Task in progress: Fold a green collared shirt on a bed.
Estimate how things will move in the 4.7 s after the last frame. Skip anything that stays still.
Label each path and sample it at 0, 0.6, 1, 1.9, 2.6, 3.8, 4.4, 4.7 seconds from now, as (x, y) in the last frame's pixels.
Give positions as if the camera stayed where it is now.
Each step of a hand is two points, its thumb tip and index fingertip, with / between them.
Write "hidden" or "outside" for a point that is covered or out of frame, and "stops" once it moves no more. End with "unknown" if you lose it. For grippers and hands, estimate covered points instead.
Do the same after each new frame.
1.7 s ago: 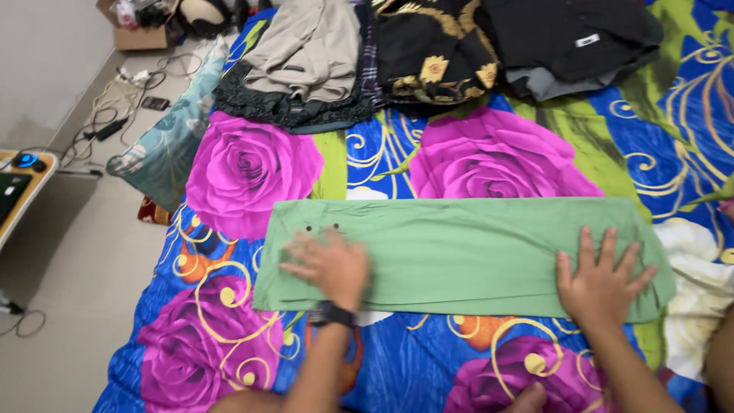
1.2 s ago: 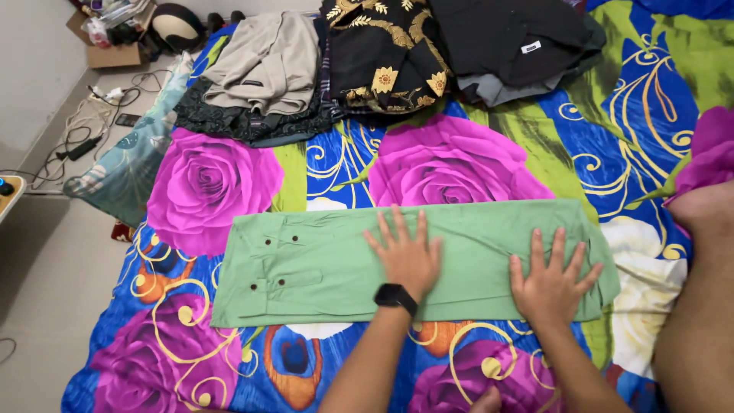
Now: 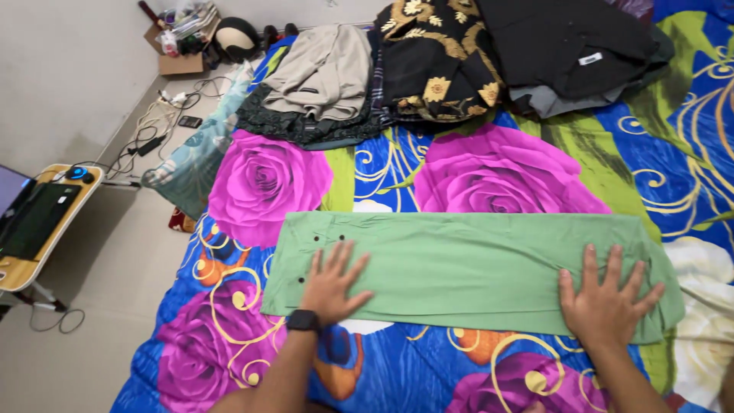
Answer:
left hand: (372, 294)/(368, 253) (339, 290)/(332, 252) (339, 290)/(331, 253) (338, 286)/(332, 250) (472, 262)/(453, 230) (340, 285)/(329, 252) stops
right hand: (564, 274)/(590, 255) (398, 284)/(403, 247) (400, 274)/(411, 236) (576, 295)/(601, 264) (570, 292)/(595, 260) (571, 294)/(595, 263) (356, 292)/(354, 261) (396, 264)/(409, 230)

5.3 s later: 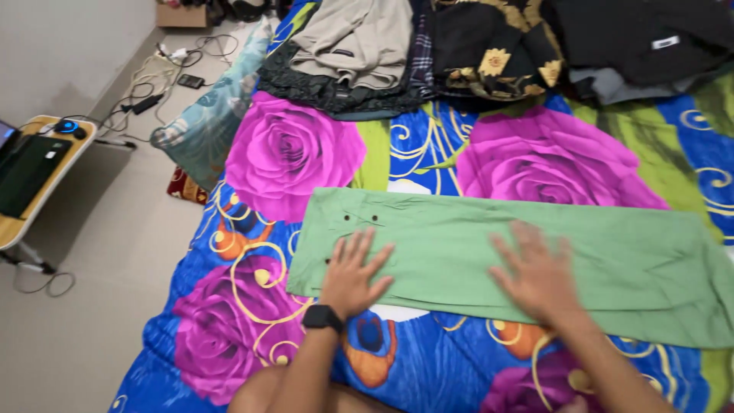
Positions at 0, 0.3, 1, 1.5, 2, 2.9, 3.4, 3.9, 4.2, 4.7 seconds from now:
green collared shirt: (505, 262) (505, 262) (512, 261) (481, 247) (484, 246) (553, 257) (571, 265) (545, 281) (553, 284) (553, 284)
left hand: (390, 276)/(389, 241) (359, 272)/(343, 241) (333, 234)/(303, 238) (347, 234)/(323, 224) (344, 225)/(324, 214) (437, 249)/(414, 226) (490, 240)/(463, 244) (464, 267)/(438, 257) (496, 260)/(495, 234) (499, 260)/(504, 224)
right hand: (498, 270)/(503, 233) (657, 299)/(686, 265) (664, 297)/(700, 282) (405, 233)/(403, 223) (358, 226)/(370, 219) (536, 221)/(529, 210) (655, 229)/(666, 234) (628, 239)/(642, 229) (524, 259)/(520, 230) (529, 252)/(528, 222)

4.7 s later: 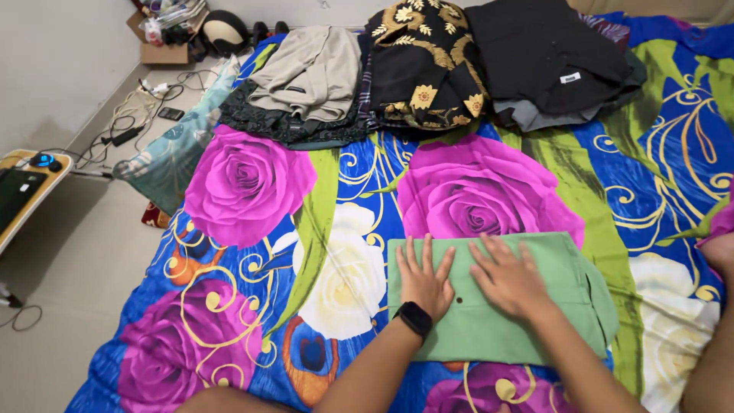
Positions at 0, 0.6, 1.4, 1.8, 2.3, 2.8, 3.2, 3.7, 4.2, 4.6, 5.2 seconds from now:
green collared shirt: (497, 298) (497, 298) (497, 298) (497, 298) (497, 298) (497, 298) (497, 298) (497, 298) (497, 298) (498, 301) (503, 316)
left hand: (447, 279)/(450, 244) (445, 280)/(450, 247) (436, 269)/(415, 237) (460, 274)/(461, 247) (448, 262)/(439, 237) (421, 270)/(410, 243) (469, 336)/(459, 294) (471, 353)/(463, 314) (408, 355)/(395, 318) (423, 370)/(425, 344) (456, 385)/(454, 370)
right hand: (474, 271)/(474, 242) (475, 270)/(475, 243) (543, 257)/(551, 238) (482, 261)/(490, 230) (475, 262)/(481, 236) (542, 267)/(557, 241) (486, 330)/(488, 292) (484, 343)/(488, 304) (636, 334)/(643, 325) (602, 342)/(611, 340) (517, 392)/(519, 361)

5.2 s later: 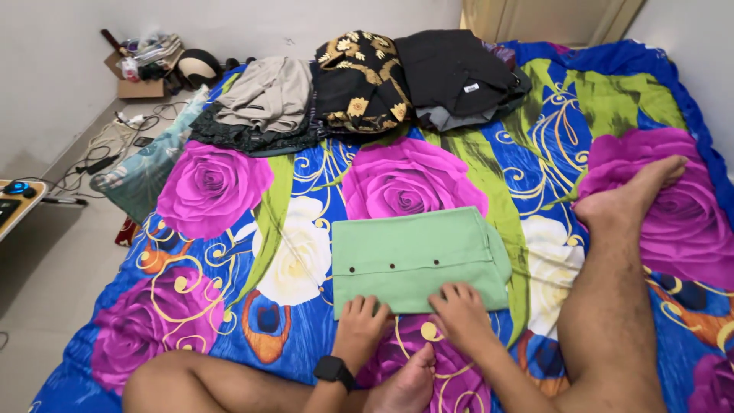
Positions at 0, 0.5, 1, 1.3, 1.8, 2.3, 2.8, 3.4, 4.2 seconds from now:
left hand: (385, 318)/(382, 307) (353, 311)/(349, 298) (342, 310)/(341, 300) (341, 305)/(335, 294) (326, 272)/(322, 253) (344, 251)/(339, 228) (342, 234)/(333, 211) (354, 225)/(347, 207) (386, 252)/(382, 225)
right hand: (433, 320)/(434, 296) (481, 291)/(475, 283) (486, 291)/(480, 284) (472, 302)/(472, 279) (348, 307)/(333, 286) (354, 325)/(344, 302) (324, 298)/(326, 271) (363, 237)/(369, 220) (424, 240)/(432, 216)

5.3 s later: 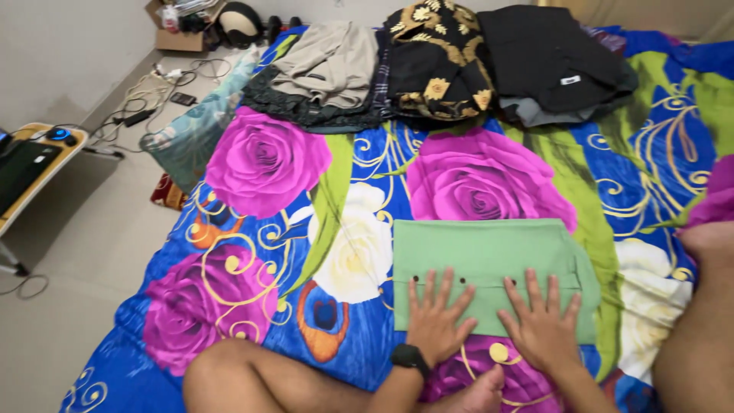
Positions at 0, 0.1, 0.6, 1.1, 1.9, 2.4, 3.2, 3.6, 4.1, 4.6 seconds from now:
green collared shirt: (493, 281) (493, 281) (493, 281) (493, 281) (491, 275) (492, 240) (464, 290) stops
left hand: (473, 319)/(472, 286) (457, 316)/(453, 283) (442, 288)/(431, 255) (441, 236)/(441, 213) (408, 253)/(393, 243) (402, 241)/(409, 222) (442, 306)/(445, 275) (448, 308)/(449, 273) (393, 298)/(373, 268) (378, 306)/(366, 276)
right hand: (507, 311)/(518, 275) (518, 312)/(531, 276) (536, 276)/(554, 253) (503, 235)/(508, 211) (553, 254)/(572, 247) (566, 248)/(562, 232) (457, 303)/(461, 266) (447, 311)/(451, 274) (447, 312)/(443, 279) (442, 320)/(441, 284)

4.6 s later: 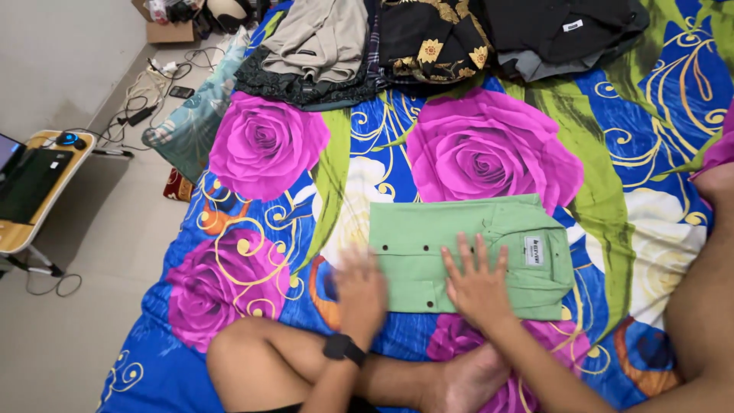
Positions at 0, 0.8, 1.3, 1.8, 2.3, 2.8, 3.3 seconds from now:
left hand: (377, 276)/(362, 248) (410, 300)/(405, 270) (437, 302)/(436, 271) (447, 239)/(442, 213) (395, 210)/(387, 187) (369, 224)/(357, 206) (382, 254)/(380, 246)
right hand: (440, 284)/(436, 250) (467, 323)/(481, 291) (508, 318)/(535, 304) (465, 240)/(471, 214) (448, 225)/(451, 194) (527, 206)/(554, 187) (509, 253)/(525, 242)

